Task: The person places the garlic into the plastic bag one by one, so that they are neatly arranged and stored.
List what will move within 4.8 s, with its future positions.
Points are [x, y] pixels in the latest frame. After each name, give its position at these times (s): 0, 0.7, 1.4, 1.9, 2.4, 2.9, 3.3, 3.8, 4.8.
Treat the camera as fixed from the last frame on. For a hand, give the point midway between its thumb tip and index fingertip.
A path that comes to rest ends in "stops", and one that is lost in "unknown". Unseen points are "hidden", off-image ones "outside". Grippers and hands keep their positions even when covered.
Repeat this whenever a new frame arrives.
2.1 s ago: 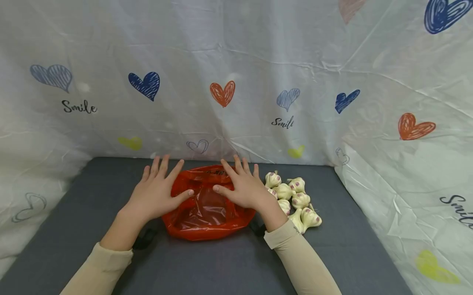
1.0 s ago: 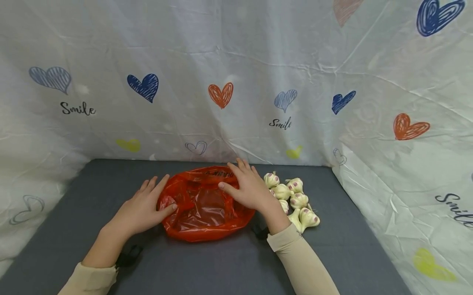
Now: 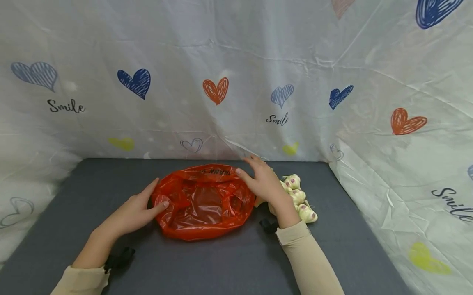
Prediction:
right hand: [238, 164] [247, 164] [255, 163] [257, 164] [256, 168] stops

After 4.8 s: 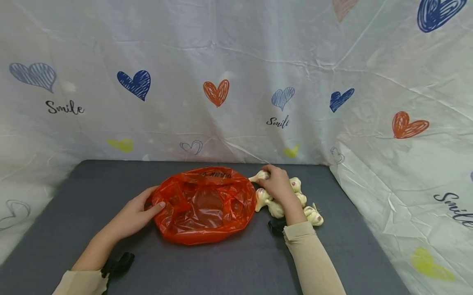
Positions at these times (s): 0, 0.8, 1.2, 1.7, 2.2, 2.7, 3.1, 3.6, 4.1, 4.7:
white garlic bulb: [262, 175] [261, 171] [260, 169] [258, 167] [255, 165] [248, 166] [243, 168] [239, 169] [236, 169] [228, 171]
right hand: [257, 174] [257, 170] [256, 168] [254, 166] [251, 165] [245, 166] [240, 167] [236, 168] [233, 169] [225, 172]

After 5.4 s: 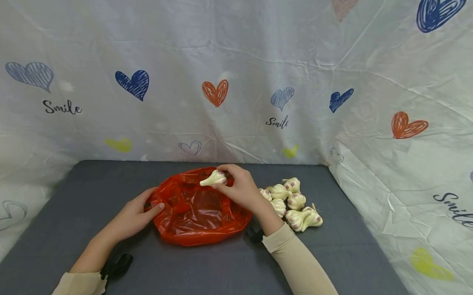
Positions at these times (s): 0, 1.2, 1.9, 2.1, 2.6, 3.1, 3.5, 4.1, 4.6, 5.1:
white garlic bulb: [217, 178] [204, 187] [199, 188] [199, 188] [196, 189] [194, 194] [193, 196] stops
right hand: [213, 179] [200, 186] [195, 187] [194, 187] [192, 188] [189, 190] [188, 192] [186, 196] stops

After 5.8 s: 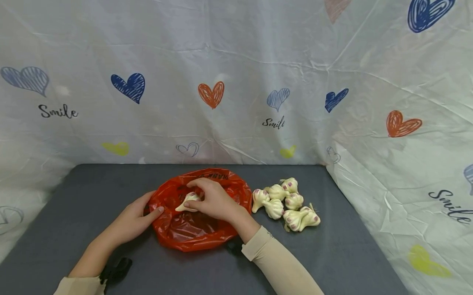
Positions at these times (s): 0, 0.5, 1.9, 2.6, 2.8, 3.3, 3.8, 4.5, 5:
right hand: [184, 195] [188, 189] [212, 175] [227, 167] [231, 165] [242, 161] [251, 159] [259, 159] [264, 163]

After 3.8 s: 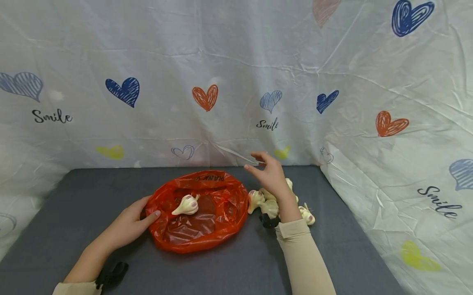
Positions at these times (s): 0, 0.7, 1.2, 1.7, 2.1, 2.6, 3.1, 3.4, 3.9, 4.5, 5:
white garlic bulb: [289, 184] [289, 184] [289, 184] [289, 184] [289, 184] [289, 184] [289, 184] [289, 184] [299, 187] [297, 186] [295, 184]
right hand: [246, 160] [253, 160] [259, 164] [264, 168] [270, 169] [279, 172] [285, 177] [286, 179] [288, 180] [289, 178] [288, 175]

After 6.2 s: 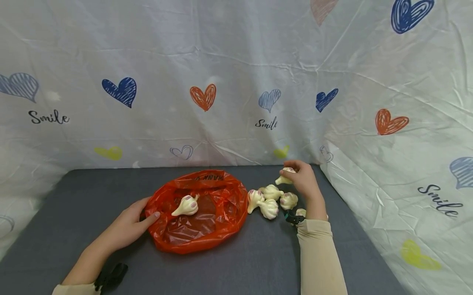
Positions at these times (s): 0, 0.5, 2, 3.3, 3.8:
white garlic bulb: [287, 175] [283, 173] [274, 171] [256, 172] [251, 173]
right hand: [281, 167] [277, 165] [265, 164] [246, 167] [241, 169]

